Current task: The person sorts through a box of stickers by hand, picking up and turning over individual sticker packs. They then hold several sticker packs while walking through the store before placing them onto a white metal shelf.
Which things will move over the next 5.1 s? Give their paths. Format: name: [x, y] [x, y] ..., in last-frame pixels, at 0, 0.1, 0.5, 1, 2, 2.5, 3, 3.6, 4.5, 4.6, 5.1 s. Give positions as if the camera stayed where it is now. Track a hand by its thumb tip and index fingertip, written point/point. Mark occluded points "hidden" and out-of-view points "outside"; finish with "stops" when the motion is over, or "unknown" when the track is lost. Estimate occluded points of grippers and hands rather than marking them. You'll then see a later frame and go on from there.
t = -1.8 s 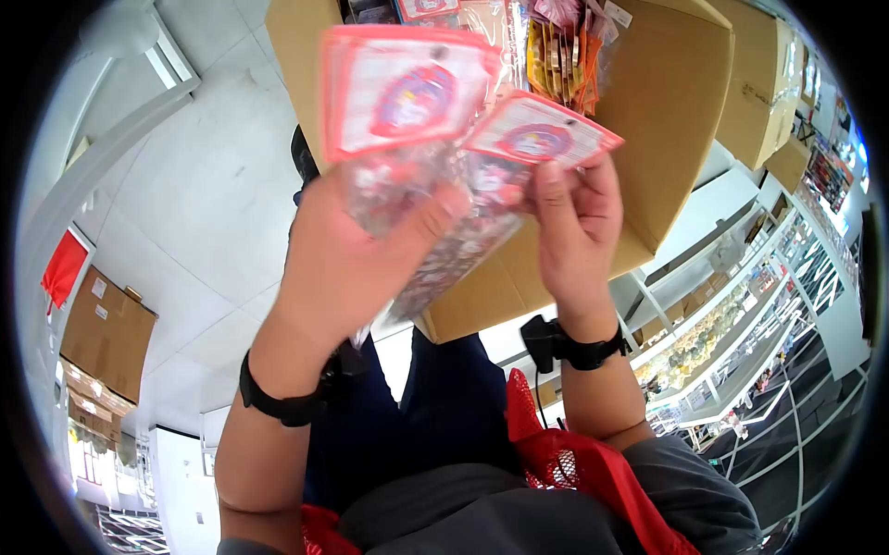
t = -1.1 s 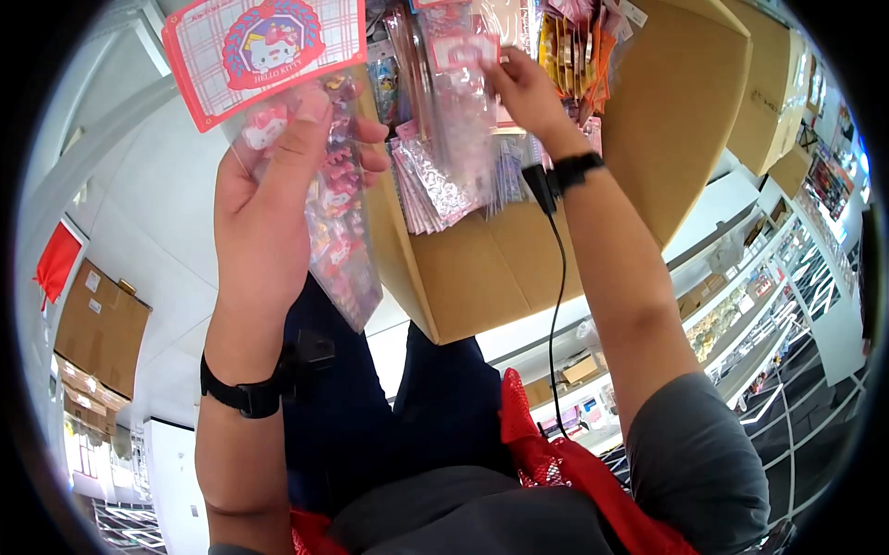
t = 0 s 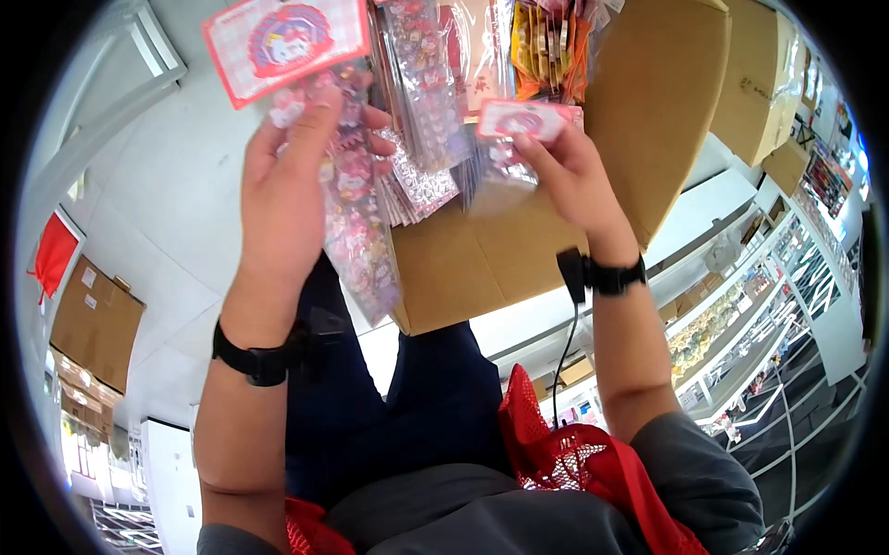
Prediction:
red-header Hello Kitty sticker pack: [511, 155] [486, 132] [425, 68] hidden hidden hidden hidden hidden hidden hidden hidden
red-header Hello Kitty sticker pack: [338, 155] [324, 157] [261, 132] [382, 150] [426, 76] [408, 43] [408, 43] hidden hidden hidden hidden
pink-header My Melody sticker pack: hidden hidden hidden [349, 118] [307, 151] [450, 117] [490, 206] [427, 77] [399, 42] [400, 39] [427, 68]
left hand: [323, 89]/[360, 87] [302, 86]/[339, 79] [251, 95]/[301, 85] [386, 102]/[390, 102] [262, 101]/[288, 90] [427, 127]/[408, 120] [346, 4]/outside [338, 4]/outside [334, 4]/outside [333, 4]/outside [335, 12]/outside
right hand: [524, 137]/[513, 121] [490, 112]/[483, 103] [405, 9]/[424, 13] [403, 82]/[394, 50] [420, 11]/outside [471, 114]/[452, 99] [483, 187]/[484, 195] [426, 18]/[436, 22] outside outside [506, 104]/[542, 79]

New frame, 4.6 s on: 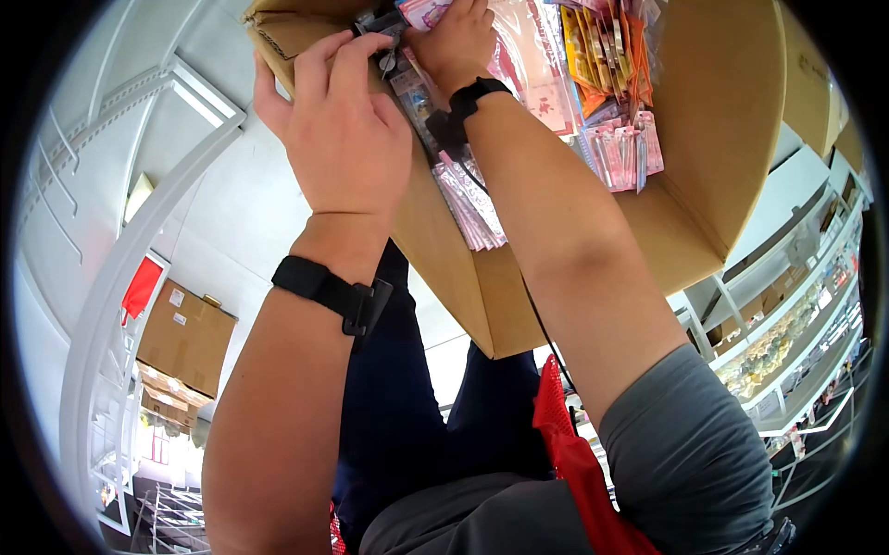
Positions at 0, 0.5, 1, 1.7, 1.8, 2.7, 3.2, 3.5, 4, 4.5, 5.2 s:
pink-header My Melody sticker pack: [451, 67] [500, 110] stops
left hand: [360, 90]/[385, 42] [366, 97]/[383, 48] [455, 335]/[446, 334] [597, 553]/[597, 549] outside [783, 467]/[786, 455] [833, 434]/[830, 423] unknown
right hand: [414, 29]/outside [562, 161]/[598, 118] [715, 455]/[718, 446] [681, 533]/[687, 520] outside/[673, 552] [786, 500]/[793, 485] unknown

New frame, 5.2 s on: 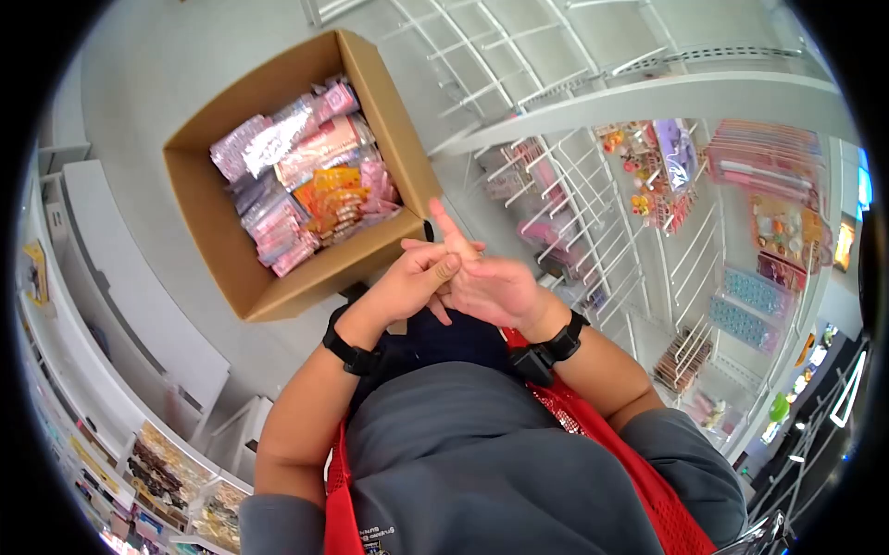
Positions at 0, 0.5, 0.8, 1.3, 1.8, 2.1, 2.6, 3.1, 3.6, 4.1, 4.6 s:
bunch of pink and red sticker packs: hidden hidden hidden hidden hidden hidden hidden hidden [464, 165] [467, 193] [315, 324]
left hand: [460, 261]/[476, 261] [450, 234]/[451, 227] [440, 181]/[443, 172] [445, 184]/[441, 184] [445, 184]/[440, 184] [444, 184]/[439, 186] [444, 185]/[439, 187] [443, 186]/[440, 187] [445, 188]/[442, 180] [448, 205]/[454, 179] [330, 347]/[351, 303]
right hand: [467, 263]/[431, 211] [481, 247]/[489, 236] [490, 190]/[500, 175] [500, 137]/[517, 129] [502, 132]/[522, 125] [500, 133]/[517, 124] [499, 132]/[514, 123] [489, 134]/[502, 125] [473, 161]/[478, 161] [475, 193]/[476, 190] [317, 319]/[311, 297]

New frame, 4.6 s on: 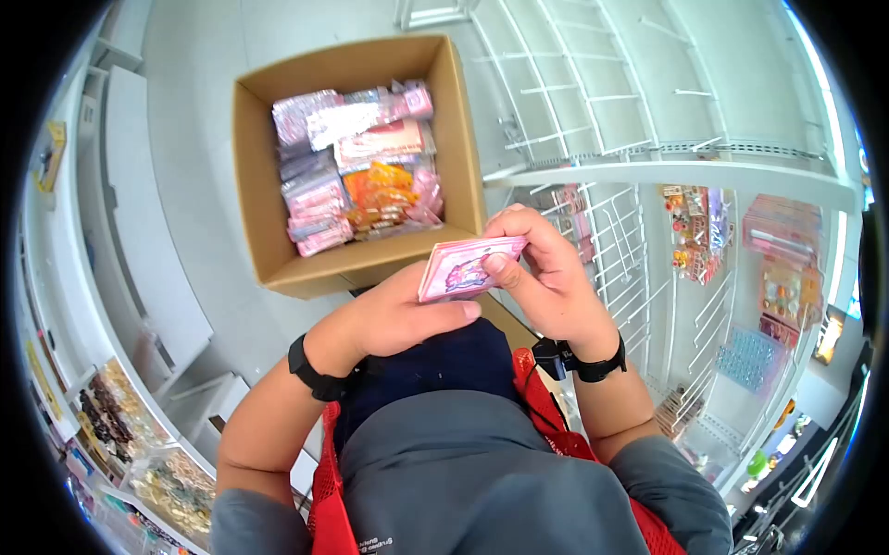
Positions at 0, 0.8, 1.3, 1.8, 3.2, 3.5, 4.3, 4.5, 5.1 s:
bunch of pink and red sticker packs: [465, 275] [283, 464] [393, 550] [419, 524] [157, 535] [103, 495] hidden hidden hidden
left hand: [474, 302]/[495, 267] [228, 453]/[271, 399] [302, 494]/[288, 387] [360, 541]/[356, 468] [142, 527]/[138, 512] unknown
right hand: [486, 266]/[481, 244] [297, 485]/[275, 421] outside [450, 538]/[394, 468] [132, 529]/[124, 509] unknown

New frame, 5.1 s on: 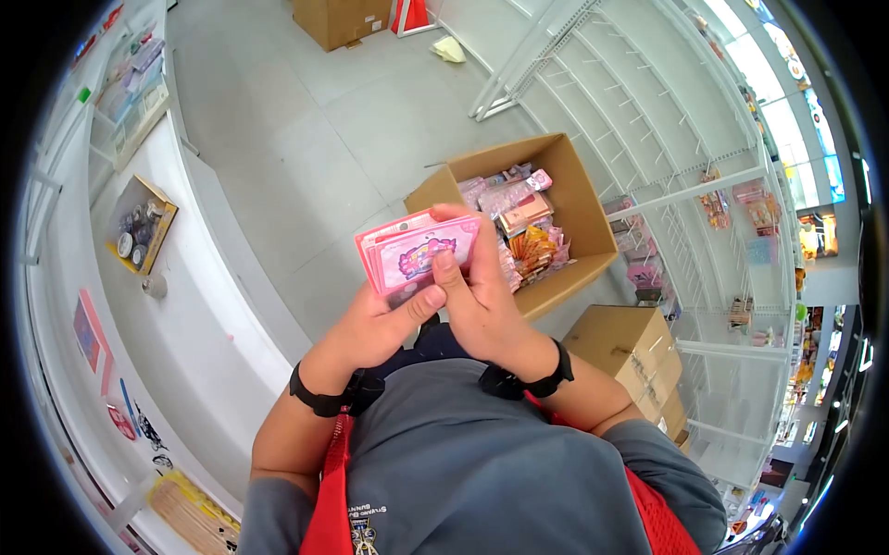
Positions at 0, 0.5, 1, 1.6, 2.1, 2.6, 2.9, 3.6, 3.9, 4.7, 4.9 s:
bunch of pink and red sticker packs: [420, 271] [409, 199] [513, 110] [574, 99] [583, 104] [619, 160] [575, 175] [527, 190] stops
left hand: [437, 294]/[447, 249] [431, 216]/[452, 191] [513, 128]/[516, 116] [569, 107]/[574, 116] [579, 104]/[565, 115] [583, 163]/[576, 177] [542, 182]/[541, 187] [503, 196]/[502, 196] [515, 189]/[503, 184] [538, 183]/[536, 176] [530, 183]/[523, 178]
right hand: [441, 254]/[433, 214] [412, 232]/[423, 119] [525, 88]/[542, 59] [580, 102]/[579, 99] [598, 111]/[593, 112] [645, 166]/[645, 168] [603, 172]/[600, 175] [541, 186]/[540, 190] [539, 184]/[541, 190] [540, 184]/[541, 196] [531, 198]/[530, 208]

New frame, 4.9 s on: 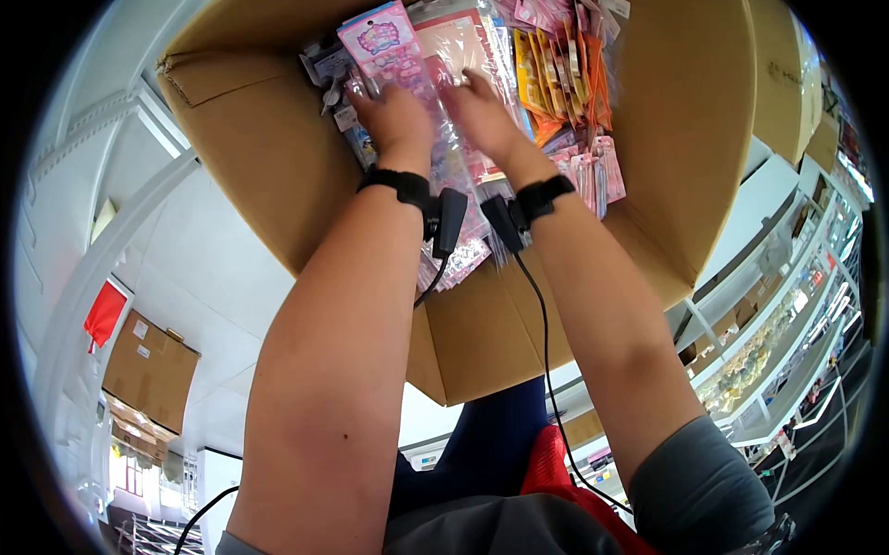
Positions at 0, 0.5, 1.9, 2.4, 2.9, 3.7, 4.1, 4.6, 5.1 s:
bunch of pink and red sticker packs: [417, 104] [422, 130] [425, 142] stops
left hand: [389, 84]/[357, 85] [409, 115]/[366, 114] unknown
right hand: [447, 93]/[460, 74] [486, 126]/[478, 115] unknown

